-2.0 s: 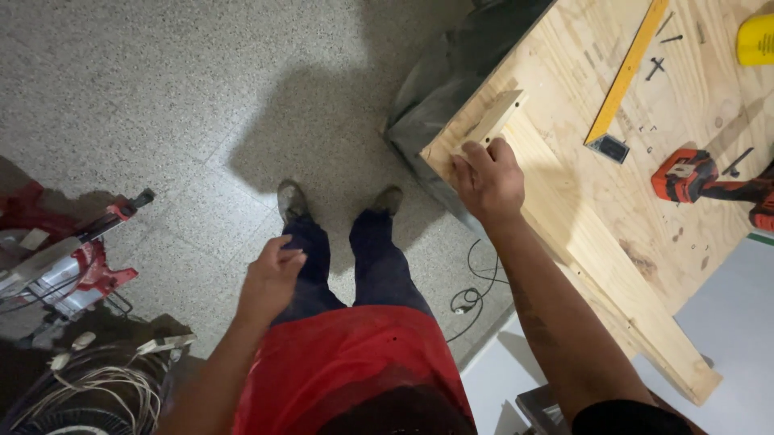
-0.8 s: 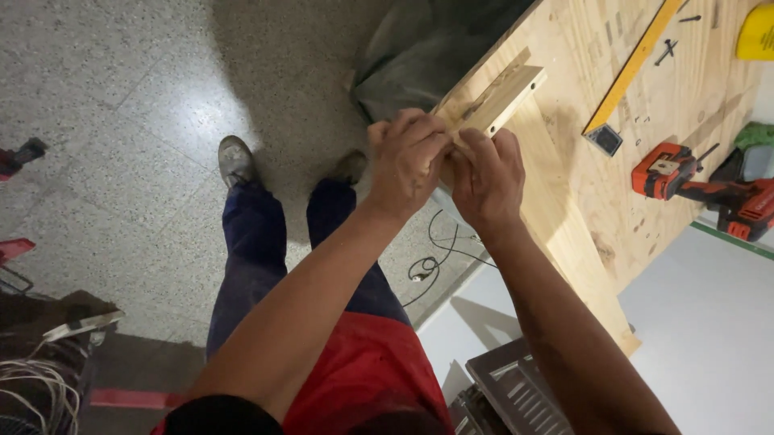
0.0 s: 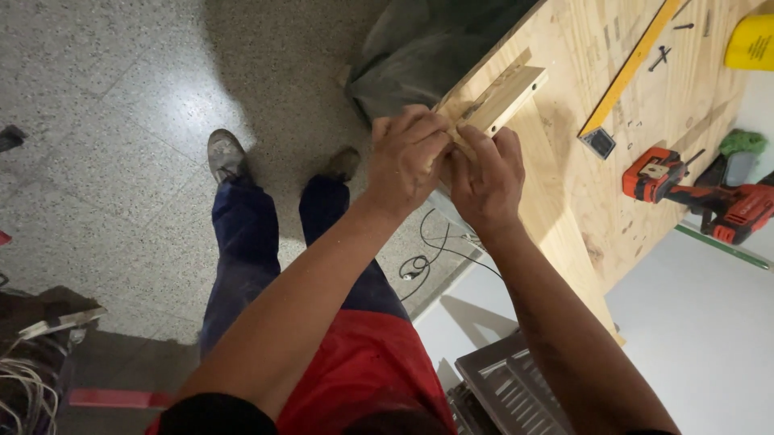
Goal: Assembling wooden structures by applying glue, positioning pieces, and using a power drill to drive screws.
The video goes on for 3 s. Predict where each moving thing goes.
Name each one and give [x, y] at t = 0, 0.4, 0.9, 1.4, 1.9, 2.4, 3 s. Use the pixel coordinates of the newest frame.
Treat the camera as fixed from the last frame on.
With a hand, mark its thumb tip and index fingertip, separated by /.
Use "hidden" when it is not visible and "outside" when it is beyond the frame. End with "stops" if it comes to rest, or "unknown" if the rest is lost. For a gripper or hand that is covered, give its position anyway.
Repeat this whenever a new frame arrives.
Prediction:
long wooden board assembly with end blocks: [556, 230] [556, 229] [536, 221] [531, 225] [544, 234] [564, 253] [631, 284]
left hand: [461, 133]/[453, 140] [463, 131]/[454, 141] [347, 143]/[333, 119] [197, 257]/[166, 233] [192, 277]/[160, 253] [163, 297]/[124, 282] [160, 228]/[181, 206]
right hand: [457, 148]/[461, 134] [457, 145]/[454, 139] [450, 148]/[452, 146] [456, 150]/[452, 149] [455, 146]/[458, 151] [454, 151]/[481, 124] [467, 158]/[519, 121]

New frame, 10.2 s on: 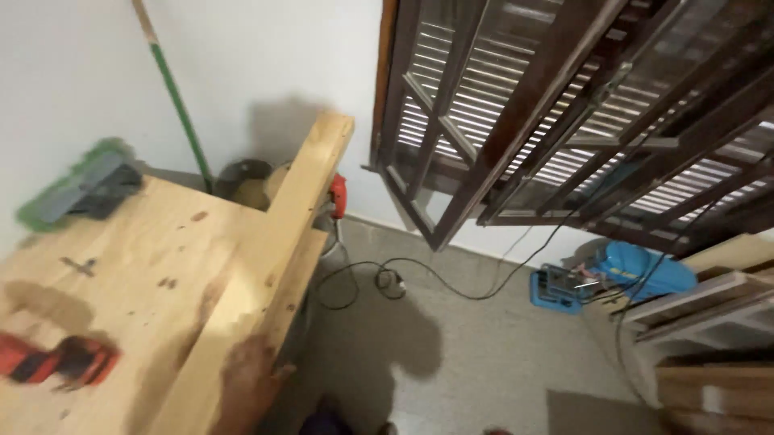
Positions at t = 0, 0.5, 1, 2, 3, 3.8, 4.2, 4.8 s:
long wooden board assembly with end blocks: [242, 308] [249, 330] [255, 352] [236, 426] outside [234, 409] [223, 409] [215, 423]

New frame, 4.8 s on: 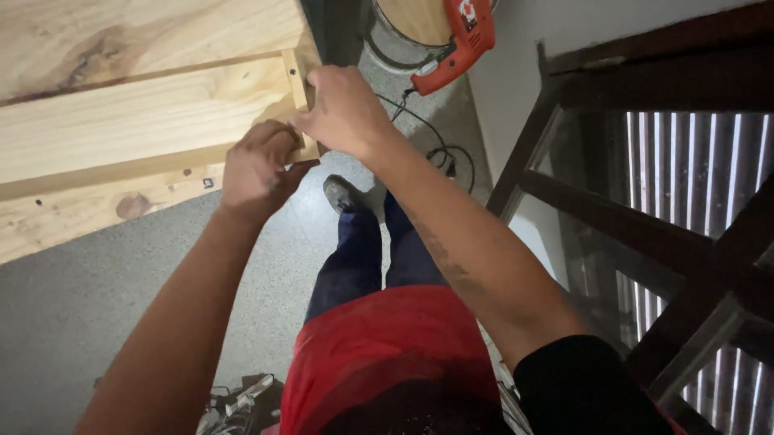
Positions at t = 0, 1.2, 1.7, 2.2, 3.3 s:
long wooden board assembly with end blocks: [97, 139] [106, 129] [116, 127] [118, 131] outside
right hand: [292, 119]/[315, 103] [312, 115]/[310, 113] [298, 122]/[317, 115] [292, 124]/[300, 77] [445, 234]/[461, 231]

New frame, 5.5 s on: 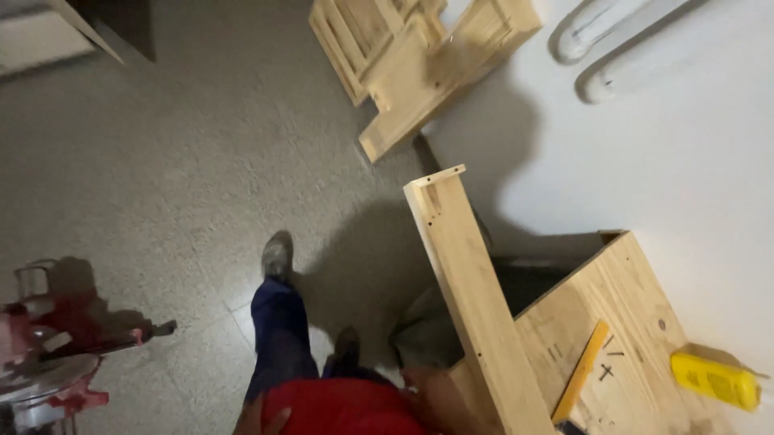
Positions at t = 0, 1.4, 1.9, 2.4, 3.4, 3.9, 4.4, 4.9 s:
long wooden board assembly with end blocks: [490, 338] [504, 416] [504, 416] [504, 416] [518, 434] [516, 426] stops
right hand: [400, 391]/[399, 390] [364, 401]/[364, 399] [351, 434]/[353, 433] outside [433, 200]/[413, 216] [432, 192]/[412, 210] stops

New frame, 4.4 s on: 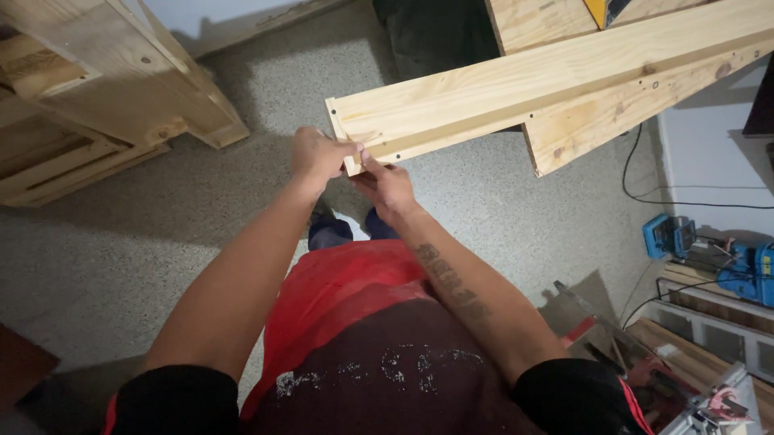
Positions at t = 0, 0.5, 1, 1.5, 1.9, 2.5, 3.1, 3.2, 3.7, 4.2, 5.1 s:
long wooden board assembly with end blocks: [593, 64] [594, 67] [604, 64] [613, 61] [615, 60] [623, 64] [689, 34] [684, 23] [641, 51] [669, 26] [680, 14]
orange and black cordless drill: outside outside outside outside outside outside outside outside outside [698, 30] [654, 79]
left hand: [361, 148]/[336, 151] [342, 135]/[329, 150] [372, 136]/[352, 140] [402, 128]/[387, 135] [399, 131]/[386, 136] [456, 134]/[430, 149] [535, 126]/[516, 135] [548, 122]/[522, 130] [596, 114]/[557, 124] [582, 125]/[558, 137] [566, 142]/[559, 143]
right hand: [359, 147]/[363, 160] [361, 147]/[365, 159] [393, 133]/[385, 149] [426, 135]/[417, 147] [427, 143]/[417, 150] [683, 79]/[684, 85] outside outside outside [682, 60]/[715, 48] [639, 107]/[665, 105]

